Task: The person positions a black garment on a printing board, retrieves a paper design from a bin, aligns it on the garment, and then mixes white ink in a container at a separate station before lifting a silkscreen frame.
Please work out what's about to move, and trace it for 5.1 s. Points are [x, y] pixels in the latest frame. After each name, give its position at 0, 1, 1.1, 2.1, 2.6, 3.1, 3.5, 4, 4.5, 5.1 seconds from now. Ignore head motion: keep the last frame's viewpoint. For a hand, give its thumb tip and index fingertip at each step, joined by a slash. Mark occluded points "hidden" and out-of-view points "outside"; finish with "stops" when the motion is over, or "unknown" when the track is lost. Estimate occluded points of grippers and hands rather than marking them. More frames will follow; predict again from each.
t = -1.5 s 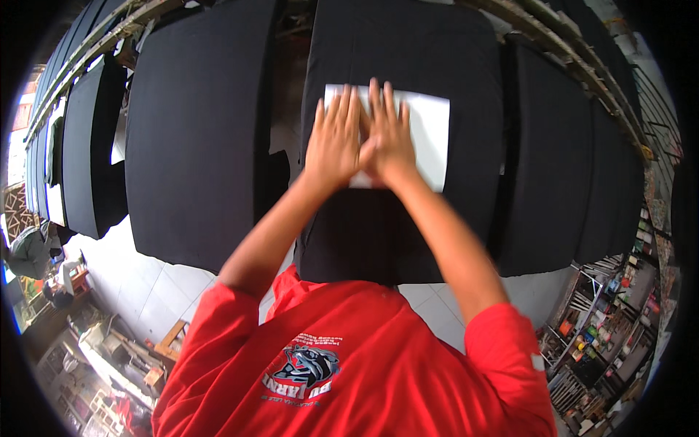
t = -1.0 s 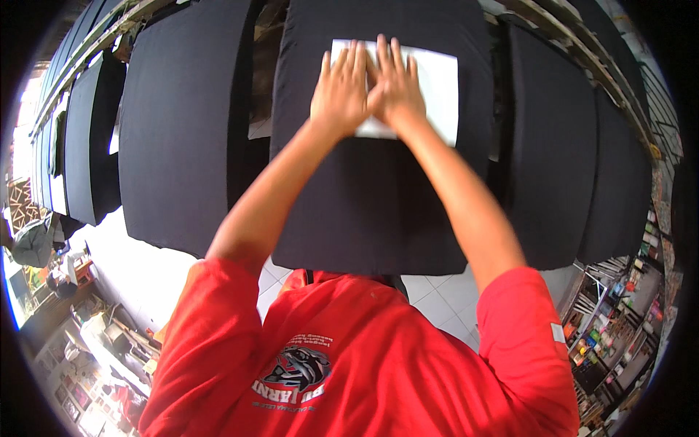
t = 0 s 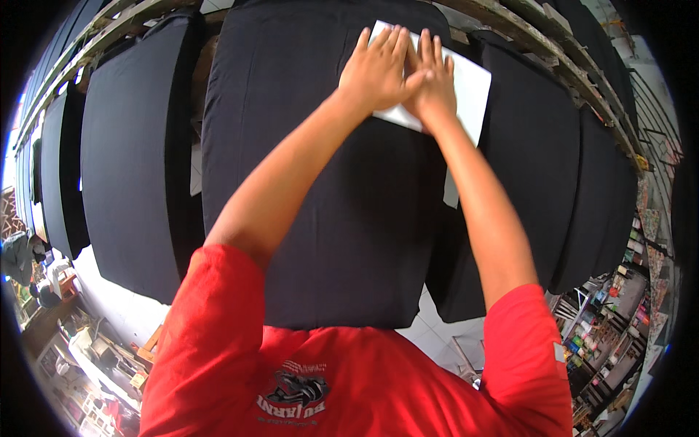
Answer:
white paper sheets: [426, 83] [337, 229] [337, 214] [277, 288] [349, 92] [272, 206] [382, 310] [387, 324] [507, 306] [486, 265]
left hand: [427, 77]/[404, 30] [329, 239]/[294, 189] [328, 222]/[293, 170] [273, 303]/[242, 255] [348, 81]/[319, 37] [255, 216]/[222, 171] [365, 323]/[359, 285] [352, 331]/[360, 312] [476, 307]/[481, 289] [492, 275]/[482, 239]
right hand: [398, 71]/[405, 34] [308, 221]/[302, 183] [306, 206]/[301, 165] [255, 283]/[248, 250] [318, 81]/[329, 40] [237, 203]/[229, 166] [350, 300]/[369, 274] [353, 335]/[380, 309] [490, 316]/[528, 279] [473, 263]/[490, 231]

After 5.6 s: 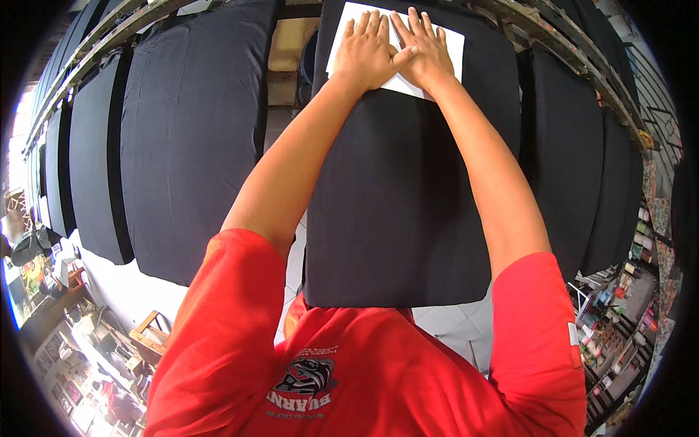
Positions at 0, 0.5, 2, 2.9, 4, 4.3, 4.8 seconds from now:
white paper sheets: [395, 52] [433, 266] [456, 259] [529, 267] [554, 231] [555, 259] [578, 141]
left hand: [414, 51]/[383, 13] [440, 281]/[419, 241] [401, 304]/[370, 295] [524, 316]/[512, 304] [560, 234]/[557, 204] [562, 264]/[560, 237] [589, 138]/[585, 110]
right hand: [378, 47]/[393, 12] [418, 267]/[432, 232] [440, 266]/[455, 231] [521, 267]/[537, 243] [549, 228]/[557, 206] [549, 257]/[558, 236] [579, 133]/[584, 114]

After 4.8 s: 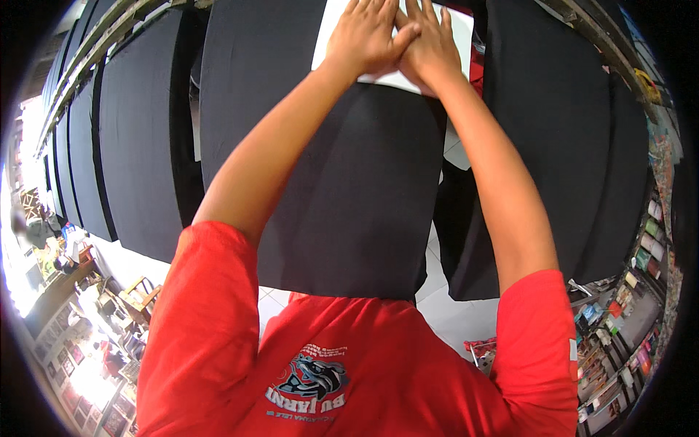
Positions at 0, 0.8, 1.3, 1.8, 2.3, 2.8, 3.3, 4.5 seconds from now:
white paper sheets: [394, 44] [378, 264] [459, 329] [495, 237] [533, 64] [530, 240] [523, 192] [537, 270]
left hand: [417, 27]/outside [312, 303]/[323, 276] [386, 346]/[438, 309] [508, 249]/[505, 206] [554, 64]/[531, 19] [540, 249]/[526, 214] [536, 197]/[518, 154] [489, 296]/[505, 279]
right hand: [391, 29]/outside [358, 265]/[370, 232] [443, 337]/[484, 324] [489, 231]/[501, 202] [533, 57]/[535, 26] [520, 238]/[531, 211] [516, 185]/[524, 153] [529, 273]/[546, 246]

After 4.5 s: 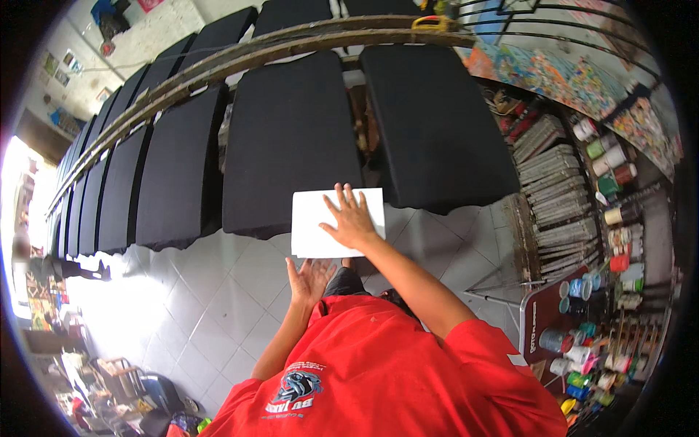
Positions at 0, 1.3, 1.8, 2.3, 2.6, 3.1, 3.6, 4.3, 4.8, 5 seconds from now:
white paper sheets: [339, 223] [424, 147] [418, 83] [492, 185] [489, 147] [461, 76] [485, 147] [417, 106] [466, 99] [490, 147]
left hand: [287, 256]/[317, 249] [434, 155]/[411, 132] [418, 87]/[400, 72] [501, 195]/[479, 167] [497, 154]/[477, 129] [460, 78]/[446, 63] [492, 155]/[471, 133] [416, 115]/[395, 98] [472, 104]/[462, 90] [498, 153]/[490, 129]
right hand: [321, 224]/[326, 194] [408, 168]/[403, 142] [399, 98]/[394, 80] [475, 203]/[474, 175] [471, 165]/[471, 137] [444, 85]/[442, 68] [471, 166]/[466, 142] [398, 129]/[392, 105] [446, 108]/[455, 85] [469, 157]/[481, 133]

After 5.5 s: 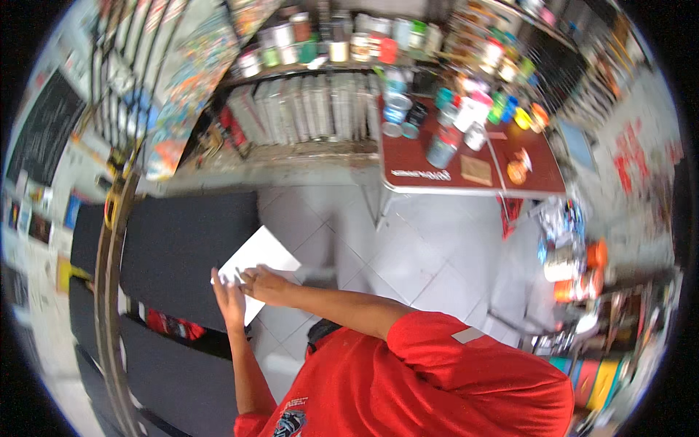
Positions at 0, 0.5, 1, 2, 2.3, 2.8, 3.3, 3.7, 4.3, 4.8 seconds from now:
white paper sheets: [256, 273] [438, 287] [503, 236] [540, 175] stops
brown plastic chair with draped cloth: [546, 341] [546, 341] [546, 341] [560, 348] [559, 355] [561, 372] [570, 374] [572, 354] hidden hidden
left hand: [230, 283]/[217, 271] [411, 304]/[406, 294] [490, 236]/[490, 230] [491, 261]/[481, 263] [508, 245]/[499, 246] [524, 233]/[515, 230] [551, 237]/[544, 234] [549, 247]/[540, 242] [557, 214]/[554, 216] [550, 235]/[537, 236]
right hand: [257, 295]/[246, 287] [452, 291]/[448, 284] [517, 318]/[524, 318] [560, 319]/[568, 326] [564, 331]/[567, 340] [582, 364]/[579, 372] [586, 349]/[584, 355] [586, 319]/[586, 325] [580, 283]/[580, 285] [577, 238]/[576, 240]

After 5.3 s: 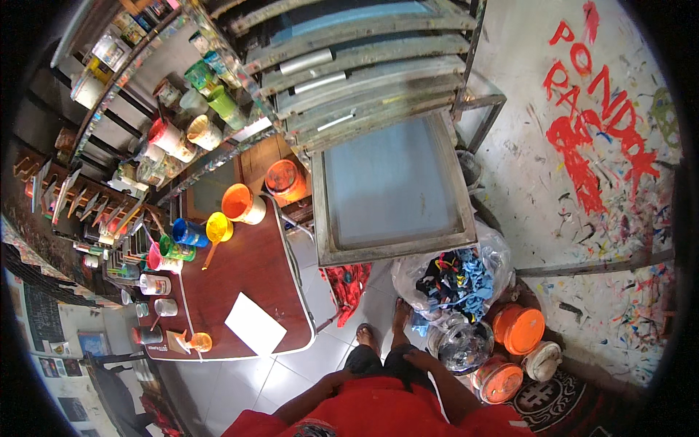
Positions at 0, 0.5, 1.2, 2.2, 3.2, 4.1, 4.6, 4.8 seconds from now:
silkscreen frame with pale mesh: [374, 113] [374, 113] [374, 113] [377, 110] [387, 127] [417, 232] [405, 361] [377, 375]
left hand: [361, 386]/[345, 371] [360, 392]/[337, 373] [289, 245]/[297, 241] [284, 134]/[289, 138] [296, 182]/[307, 197] [311, 306]/[322, 304] [318, 420]/[331, 412] [296, 432]/[307, 425]
right hand: [400, 357]/[406, 353] [383, 384]/[397, 376] [491, 246]/[481, 242] [461, 84]/[455, 83] [508, 142]/[497, 145] [548, 280]/[537, 278] [539, 394]/[531, 380] [513, 410]/[504, 396]

